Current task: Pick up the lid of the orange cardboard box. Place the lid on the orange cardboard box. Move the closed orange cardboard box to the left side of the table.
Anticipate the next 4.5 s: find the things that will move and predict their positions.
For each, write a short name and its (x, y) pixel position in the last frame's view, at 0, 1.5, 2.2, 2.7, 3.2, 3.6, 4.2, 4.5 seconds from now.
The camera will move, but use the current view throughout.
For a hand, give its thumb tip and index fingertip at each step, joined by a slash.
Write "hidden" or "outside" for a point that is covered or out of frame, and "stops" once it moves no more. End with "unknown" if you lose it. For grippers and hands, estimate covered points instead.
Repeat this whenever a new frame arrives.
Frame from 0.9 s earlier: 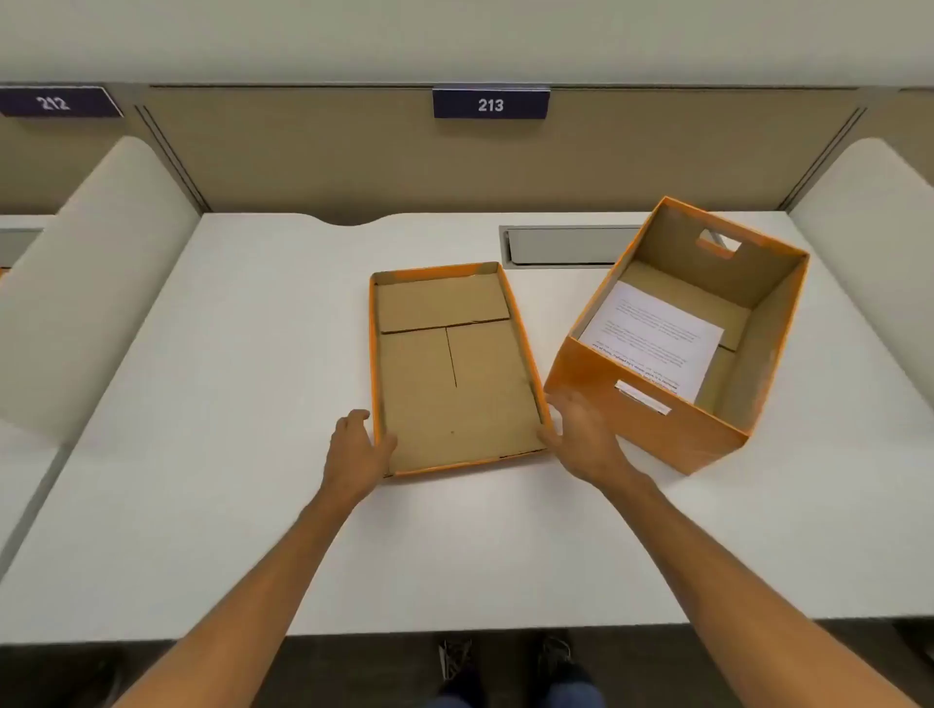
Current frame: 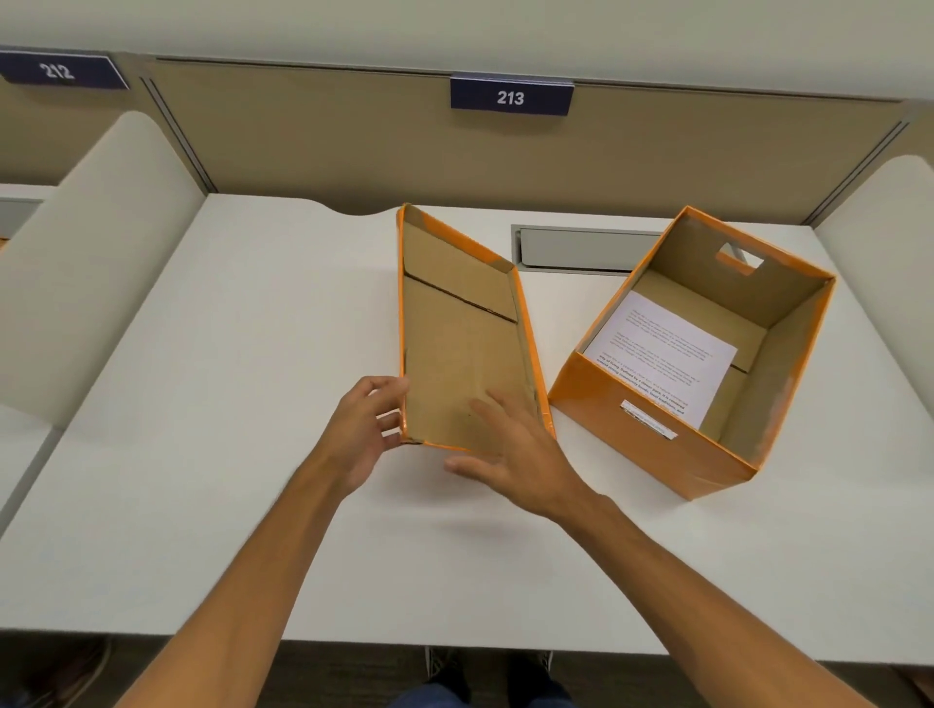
orange cardboard box lid: (464, 339) (740, 269) (732, 318) (714, 325) (684, 337) (676, 336) (669, 343) (664, 347)
orange cardboard box: (690, 358) (690, 358) (690, 358) (667, 442) (672, 469) (661, 470) stops
left hand: (410, 383)/(407, 388) (605, 310)/(589, 284) (638, 339)/(610, 315) (654, 356)/(604, 323) (618, 352)/(583, 346) (616, 264)/(603, 286) (604, 273)/(587, 283) (625, 236)/(612, 252)
right hand: (450, 458)/(469, 399) (803, 320)/(839, 319) (786, 370)/(792, 373) (776, 374)/(778, 370) (768, 366)/(769, 358) (777, 304)/(759, 305) (761, 305)/(767, 290) (766, 250)/(749, 263)

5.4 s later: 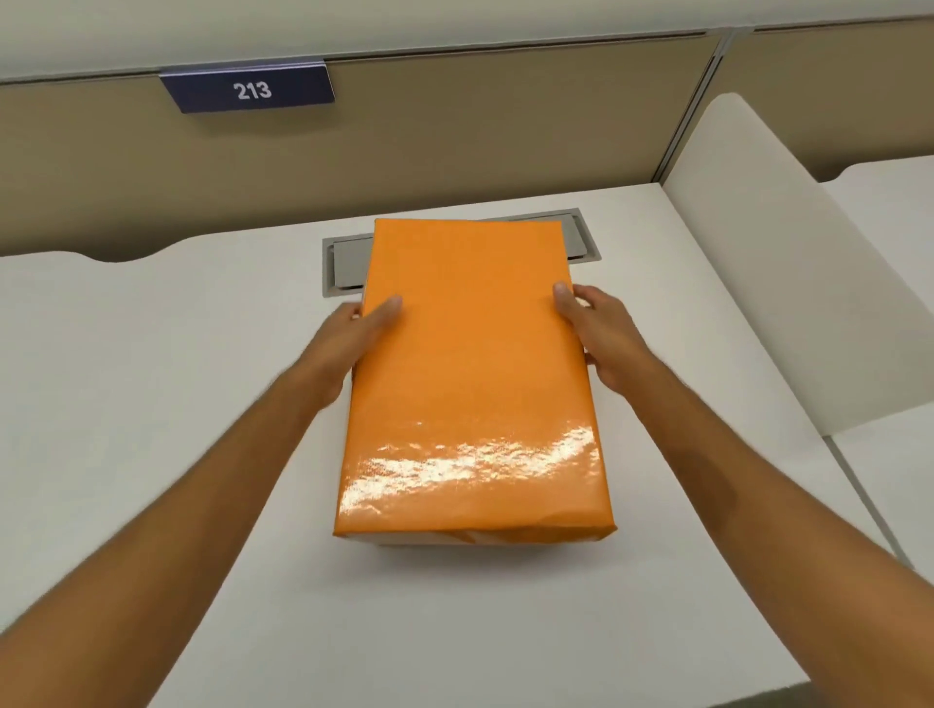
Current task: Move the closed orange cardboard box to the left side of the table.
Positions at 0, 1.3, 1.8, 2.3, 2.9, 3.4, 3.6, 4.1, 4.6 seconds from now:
orange cardboard box lid: (471, 368) (472, 368) (401, 364) (178, 380) outside outside outside outside outside
orange cardboard box: (471, 540) (474, 537) (432, 541) (270, 560) outside outside outside outside outside
left hand: (399, 291)/(383, 303) (375, 405)/(394, 412) (287, 426)/(314, 421) (22, 473)/(106, 456) outside outside outside outside outside
right hand: (555, 282)/(559, 286) (575, 402)/(555, 395) (521, 384)/(505, 380) (315, 381)/(313, 385) outside/(18, 355) outside outside outside outside

